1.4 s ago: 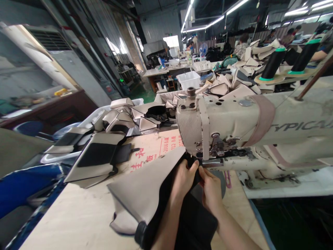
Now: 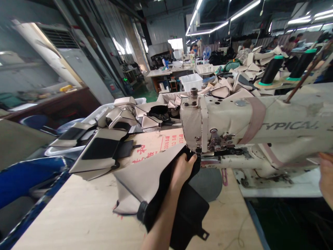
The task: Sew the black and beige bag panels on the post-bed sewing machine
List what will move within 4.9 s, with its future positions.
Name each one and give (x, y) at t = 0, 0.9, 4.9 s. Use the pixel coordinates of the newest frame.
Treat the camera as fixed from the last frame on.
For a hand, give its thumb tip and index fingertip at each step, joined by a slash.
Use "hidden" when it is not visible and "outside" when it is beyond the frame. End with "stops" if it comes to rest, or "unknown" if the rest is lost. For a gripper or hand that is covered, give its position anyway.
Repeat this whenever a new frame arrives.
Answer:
black and beige bag: (160, 191) (160, 193) (156, 216)
left hand: (196, 155)/(189, 164) (196, 157)/(190, 166) (155, 208)/(151, 204)

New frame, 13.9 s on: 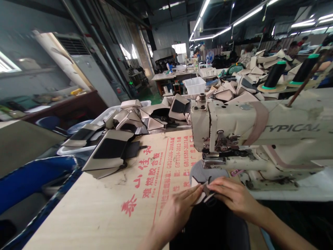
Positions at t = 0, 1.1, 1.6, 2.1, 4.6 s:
black and beige bag: (211, 222) (210, 223) (214, 228) (218, 225) (177, 188)
left hand: (190, 203)/(204, 189) (209, 190)/(201, 202) (208, 194)/(209, 197) (209, 197)/(218, 195) (204, 158)/(193, 163)
right hand: (217, 198)/(207, 189) (221, 203)/(216, 203) (222, 199)/(216, 198) (222, 196)/(215, 193) unknown

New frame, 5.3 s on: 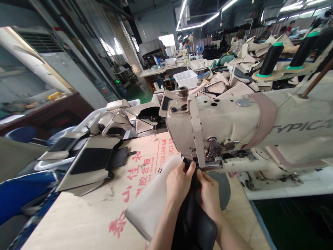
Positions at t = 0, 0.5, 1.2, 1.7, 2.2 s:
black and beige bag: (174, 208) (175, 211) (177, 216) (178, 212) (177, 213)

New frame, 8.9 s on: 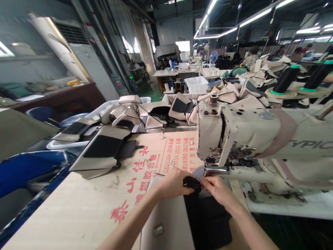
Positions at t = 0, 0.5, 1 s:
black and beige bag: (183, 215) outside (155, 219)
pink thread snips: (205, 181) (191, 217) (219, 205)
left hand: (190, 192)/(197, 186) (169, 220)/(183, 210) (163, 180)/(170, 170)
right hand: (201, 180)/(204, 192) (191, 203)/(190, 220) (214, 199)/(216, 202)

